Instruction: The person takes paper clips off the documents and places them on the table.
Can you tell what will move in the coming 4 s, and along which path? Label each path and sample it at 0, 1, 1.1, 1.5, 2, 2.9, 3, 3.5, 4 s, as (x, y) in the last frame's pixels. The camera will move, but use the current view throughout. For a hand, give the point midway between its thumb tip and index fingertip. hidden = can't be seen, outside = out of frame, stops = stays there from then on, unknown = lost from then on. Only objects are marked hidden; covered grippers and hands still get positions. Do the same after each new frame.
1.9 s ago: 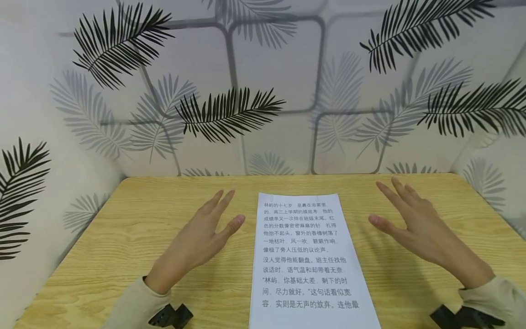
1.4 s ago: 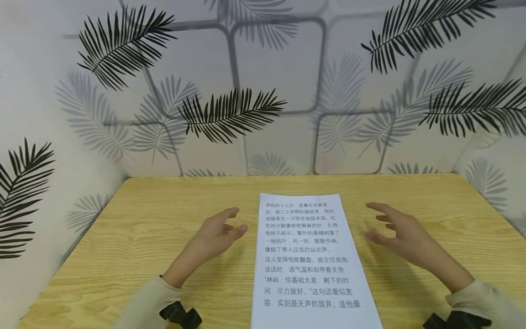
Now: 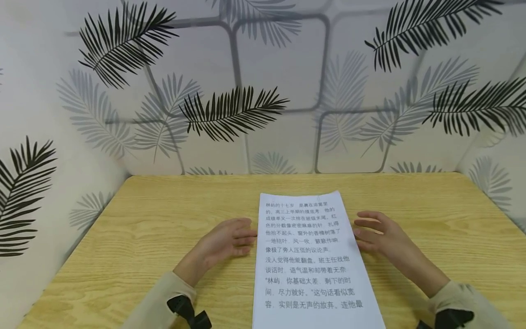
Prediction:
stack of printed white documents: (308, 252) (318, 254) (315, 249) (309, 232) (313, 221) (307, 234) (309, 230) (304, 237) (307, 244)
small metal paper clip: hidden (322, 198) (323, 189) (329, 161) (340, 145) (334, 154) (333, 151) (331, 155) (335, 167)
left hand: (253, 217) (272, 230) (269, 227) (260, 209) (262, 203) (260, 209) (260, 211) (259, 217) (263, 219)
right hand: (348, 216) (347, 220) (349, 217) (343, 205) (350, 191) (353, 155) (350, 152) stops

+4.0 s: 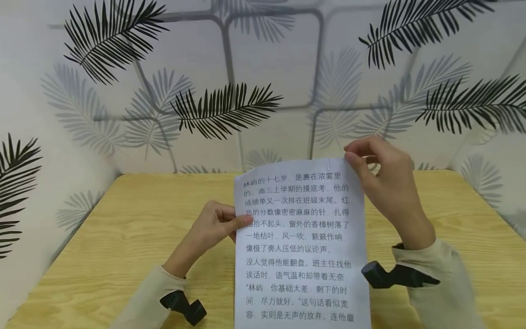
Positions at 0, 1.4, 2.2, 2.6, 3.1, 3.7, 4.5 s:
stack of printed white documents: (300, 244) (301, 249) (295, 245) (296, 245) (295, 244) (294, 240) (287, 240)
small metal paper clip: (329, 165) (331, 170) (335, 160) (338, 159) (356, 152) (367, 149) (370, 153)
left hand: (257, 218) (257, 224) (253, 215) (253, 215) (252, 214) (250, 212) (245, 207)
right hand: (342, 154) (331, 165) (333, 158) (336, 155) (354, 146) (365, 146) (367, 147)

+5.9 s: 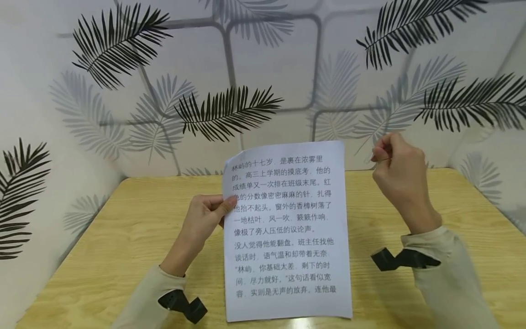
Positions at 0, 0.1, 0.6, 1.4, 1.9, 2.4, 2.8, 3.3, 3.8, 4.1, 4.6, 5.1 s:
stack of printed white documents: (286, 228) (286, 228) (288, 230) (290, 233) (291, 233) (292, 234) (292, 234) (293, 235) (294, 235) stops
small metal paper clip: (372, 160) (363, 165) (386, 179) (380, 196) (378, 214) (384, 221) (385, 223) (385, 223) (385, 223) (385, 223) hidden hidden
small metal paper clip: (240, 157) (239, 157) (242, 158) (245, 160) (247, 161) (249, 160) (250, 161) (250, 161) (250, 161) stops
right hand: (371, 153) (364, 155) (383, 174) (377, 191) (374, 207) (379, 211) (375, 194) (373, 178) (363, 156) (339, 145) (296, 145) (264, 151)

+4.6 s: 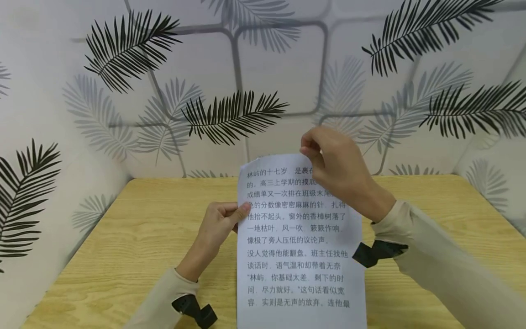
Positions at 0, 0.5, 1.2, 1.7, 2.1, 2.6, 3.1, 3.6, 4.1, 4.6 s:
stack of printed white documents: (300, 239) (302, 242) (303, 245) (303, 246) (303, 247) (304, 248) (303, 246) (301, 244) stops
small metal paper clip: (257, 163) (260, 164) (262, 166) (262, 169) (262, 169) (266, 167) (265, 162) (291, 142) (326, 143) (334, 146)
right hand: (304, 151) (272, 157) (263, 159) (262, 167) (263, 167) (268, 166) (271, 156) (292, 141) (324, 141) (331, 143)

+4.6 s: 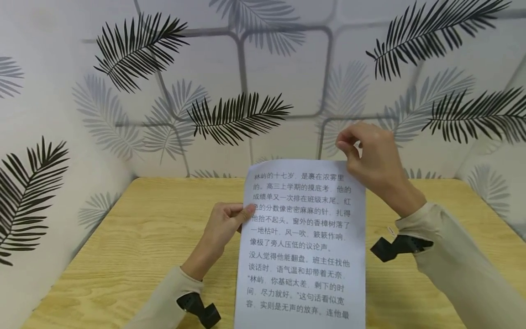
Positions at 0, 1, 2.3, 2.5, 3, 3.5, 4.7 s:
small metal paper clip: (338, 148) (350, 149) (359, 159) (363, 161) (376, 170) (391, 192) (399, 230)
right hand: (335, 145) (348, 146) (355, 156) (359, 158) (371, 168) (384, 187) (390, 220)

